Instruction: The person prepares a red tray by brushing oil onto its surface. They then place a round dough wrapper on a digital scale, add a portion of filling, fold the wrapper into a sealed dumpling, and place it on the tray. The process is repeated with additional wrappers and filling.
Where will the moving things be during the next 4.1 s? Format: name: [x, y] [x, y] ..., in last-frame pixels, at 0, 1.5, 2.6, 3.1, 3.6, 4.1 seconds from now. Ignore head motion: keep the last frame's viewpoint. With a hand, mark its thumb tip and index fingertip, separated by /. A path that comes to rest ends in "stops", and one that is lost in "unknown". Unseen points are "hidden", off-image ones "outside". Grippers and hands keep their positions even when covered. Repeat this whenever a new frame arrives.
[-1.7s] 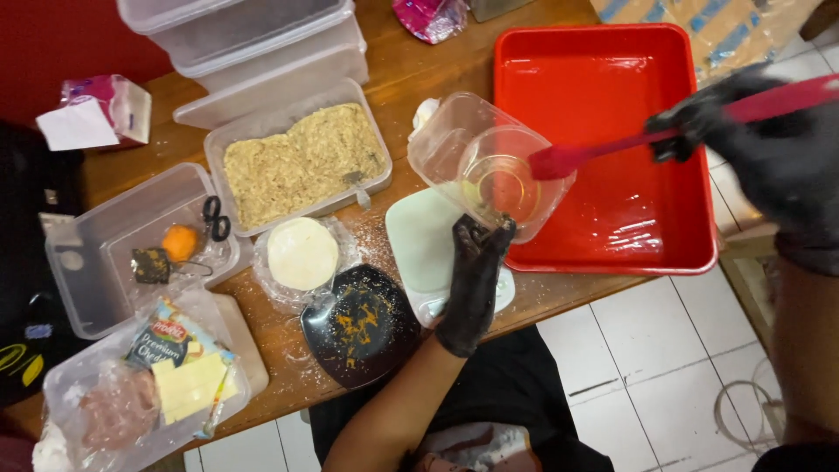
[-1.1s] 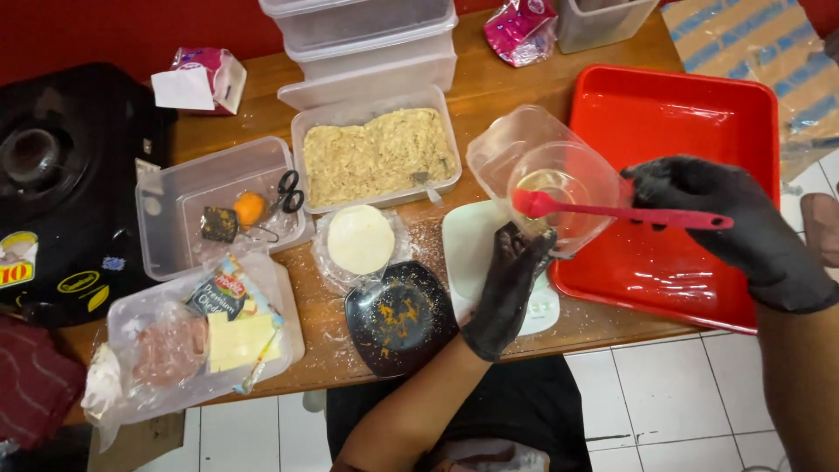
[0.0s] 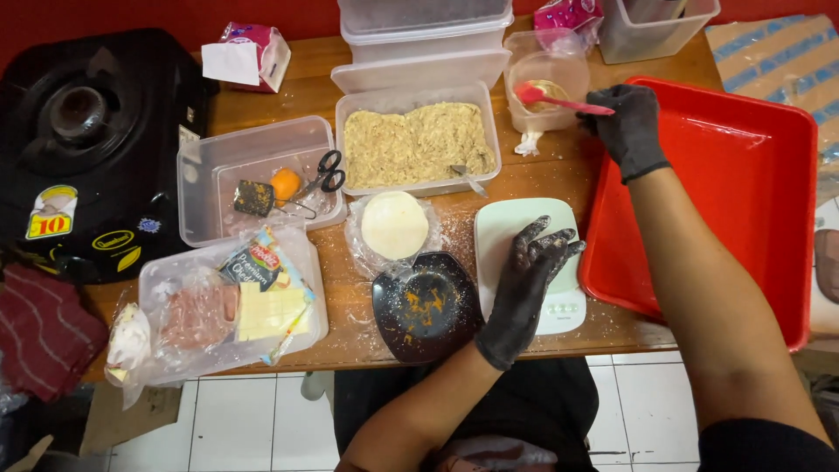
round dough wrapper: [395, 224] [395, 224] [402, 233] [393, 305] [443, 310] [401, 280]
left hand: [558, 246]/[547, 219] [377, 325]/[371, 296] [364, 282]/[372, 260] [375, 286]/[392, 278] [432, 320]/[431, 294] [362, 253]/[413, 235]
right hand: [585, 99]/[590, 109] [497, 277]/[492, 257] [417, 225]/[416, 225] [411, 314]/[412, 290] [442, 294]/[451, 284] [386, 315]/[378, 288]

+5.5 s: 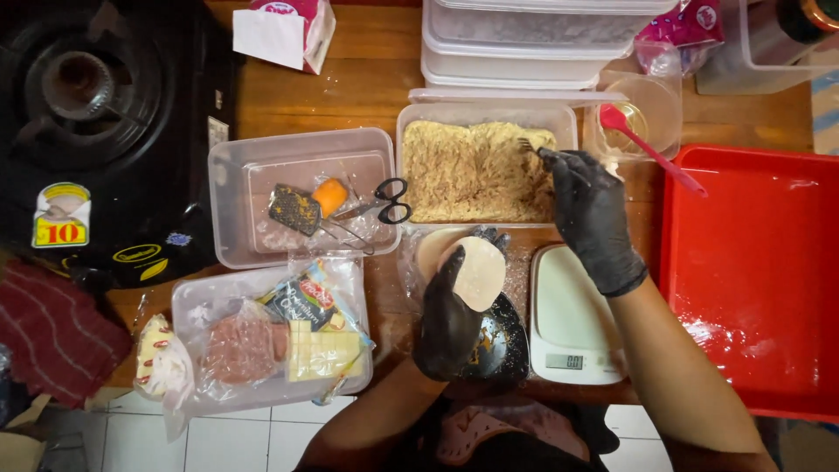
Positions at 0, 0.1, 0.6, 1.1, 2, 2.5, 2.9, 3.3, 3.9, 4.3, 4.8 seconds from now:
round dough wrapper: [476, 271] [476, 270] [475, 267] [473, 277] [528, 269] [549, 316] [504, 318] [488, 348] [490, 363] [501, 342] [497, 331]
metal fork: [557, 157] [553, 160] [549, 175] [548, 173] [622, 283] [656, 318] [633, 302] [632, 326] [597, 355] [603, 336] [619, 323]
left hand: [481, 271]/[459, 248] [482, 270]/[462, 246] [485, 267]/[460, 242] [462, 253]/[441, 229] [483, 242]/[526, 228] [570, 322]/[557, 288] [499, 273]/[517, 240] [475, 318]/[489, 280] [478, 338]/[497, 316] [472, 305]/[511, 268] [498, 316]/[493, 277]
right hand: [554, 156]/[544, 157] [547, 160]/[540, 162] [547, 165]/[536, 183] [552, 173]/[566, 152] [655, 272]/[630, 282] [702, 311]/[675, 312] [682, 295]/[649, 300] [675, 318]/[650, 316] [625, 354]/[602, 350] [644, 338]/[620, 335] [654, 323]/[634, 327]

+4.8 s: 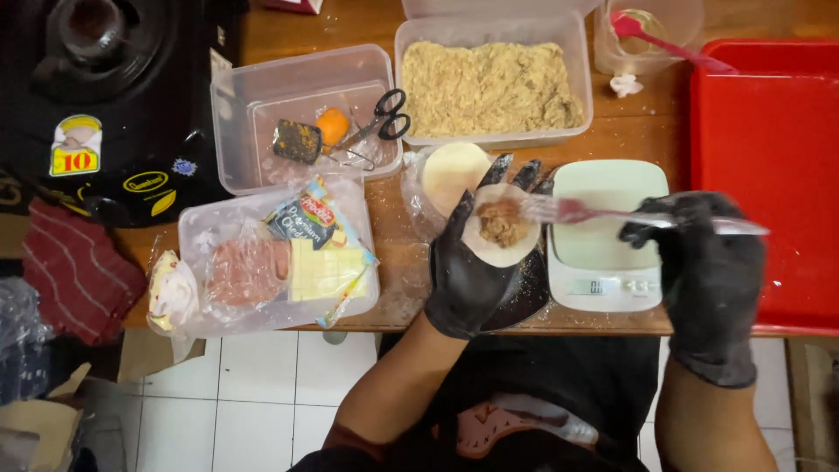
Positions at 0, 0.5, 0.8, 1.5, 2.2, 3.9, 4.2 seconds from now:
round dough wrapper: [501, 224] [507, 244] [499, 239] [469, 241] [479, 229] [520, 247] [564, 264]
metal fork: [638, 218] [595, 206] [597, 218] [562, 72] [577, 81] [525, 140] [525, 140]
left hand: [504, 219]/[496, 178] [538, 259]/[487, 203] [513, 251]/[478, 198] [427, 229]/[466, 196] [434, 196]/[486, 178] [510, 222]/[524, 199] [544, 220]/[586, 207]
right hand: [677, 204]/[656, 216] [627, 182]/[613, 201] [634, 184]/[619, 196] [570, 65]/[558, 63] [599, 61]/[578, 64] [609, 194]/[606, 153] [619, 246]/[612, 203]

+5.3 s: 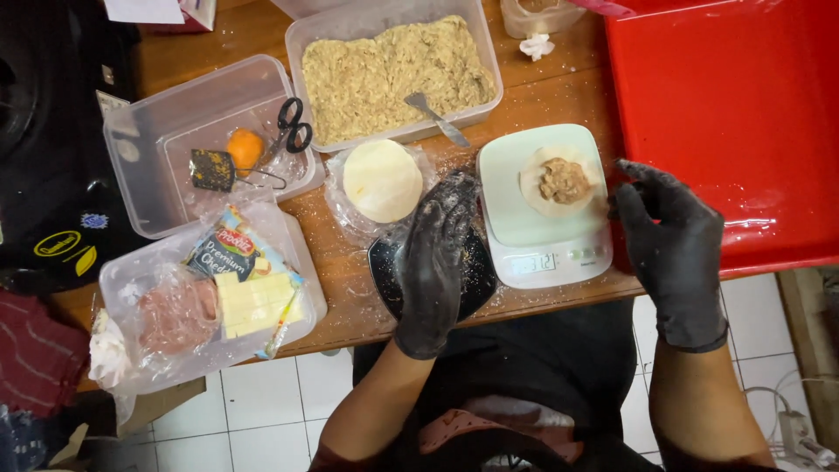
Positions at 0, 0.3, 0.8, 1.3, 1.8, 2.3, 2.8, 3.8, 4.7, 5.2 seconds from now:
round dough wrapper: [558, 181] [558, 181] [553, 180] [503, 209] [413, 233] [417, 223] [415, 212] [430, 213] [404, 197] [385, 203]
metal fork: [437, 118] [437, 118] [437, 118] [437, 118] [444, 125] [460, 75] [515, 97] [527, 174] [492, 161] [487, 166]
left hand: [440, 230]/[440, 203] [401, 215]/[419, 187] [392, 216]/[420, 186] [421, 231]/[423, 198] [401, 226]/[348, 198] [364, 205]/[390, 192] [416, 225]/[382, 195] [386, 196]/[426, 170] [362, 188]/[388, 172] [352, 194]/[363, 190]
right hand: [625, 189]/[623, 162] [583, 180]/[583, 154] [585, 200]/[601, 163] [543, 193]/[538, 159] [479, 145]/[491, 89] [462, 81]/[458, 77] [540, 90]/[537, 86] [550, 152]/[539, 159] [522, 141]/[505, 162] [524, 141]/[504, 155]

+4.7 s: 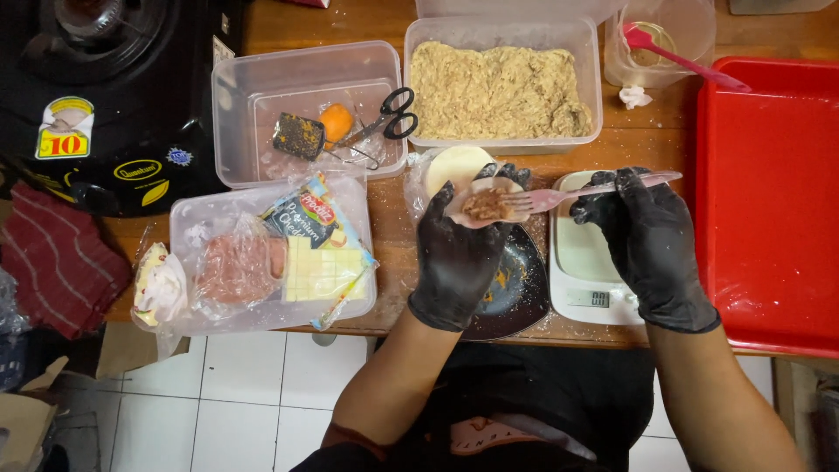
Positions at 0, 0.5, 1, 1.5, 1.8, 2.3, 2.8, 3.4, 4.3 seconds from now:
round dough wrapper: [486, 205] [467, 206] [472, 212] [473, 211] [486, 216] [488, 220] stops
metal fork: [590, 190] [583, 193] [583, 185] [609, 187] [592, 203] [596, 205] [598, 204] [598, 205] [606, 202]
left hand: [451, 187]/[480, 178] [439, 190]/[453, 189] [425, 196]/[463, 173] [431, 183]/[453, 163] [445, 186]/[470, 170] [459, 181]/[496, 184] [463, 183]/[494, 188] [465, 182]/[499, 186] [522, 223]/[511, 199]
right hand: [621, 178]/[598, 194] [624, 179]/[597, 187] [625, 176]/[601, 173] [643, 174]/[632, 181] [627, 188]/[602, 196] [627, 191]/[601, 197] [628, 192]/[605, 194] [625, 192]/[598, 196] [640, 191]/[621, 191]

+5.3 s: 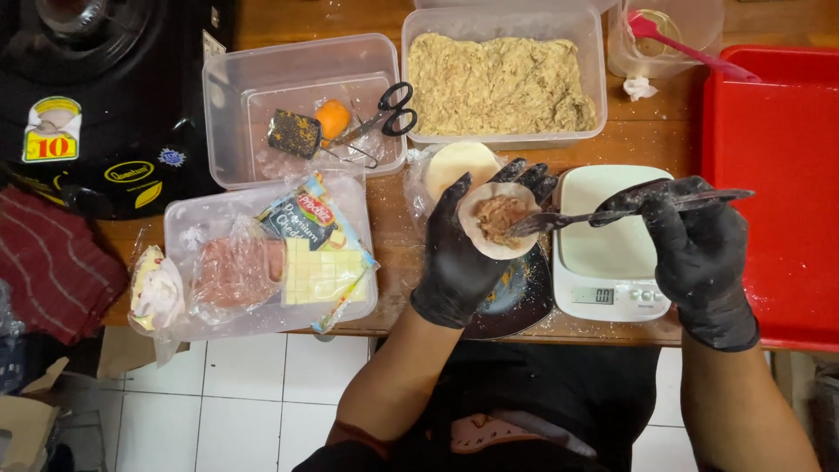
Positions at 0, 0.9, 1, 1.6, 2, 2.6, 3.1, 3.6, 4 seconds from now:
round dough wrapper: [499, 220] [494, 215] [493, 216] [486, 213] [484, 215] [500, 225] [543, 235] [553, 243] [616, 222]
metal fork: [627, 211] [635, 208] [629, 211] [601, 210] [596, 105] [544, 127] [538, 138] stops
left hand: [472, 179]/[514, 188] [467, 184]/[481, 211] [455, 179]/[486, 200] [455, 186]/[486, 191] [442, 190]/[469, 169] [448, 186]/[490, 183] [526, 189]/[562, 186] [551, 223]/[548, 198] [502, 212]/[527, 174]
right hand: [659, 196]/[642, 199] [667, 193]/[659, 197] [664, 196]/[653, 198] [632, 187]/[614, 197] [613, 91]/[602, 93] [535, 137]/[536, 120] [616, 231]/[618, 192] [595, 244]/[615, 193] [682, 220]/[694, 187]

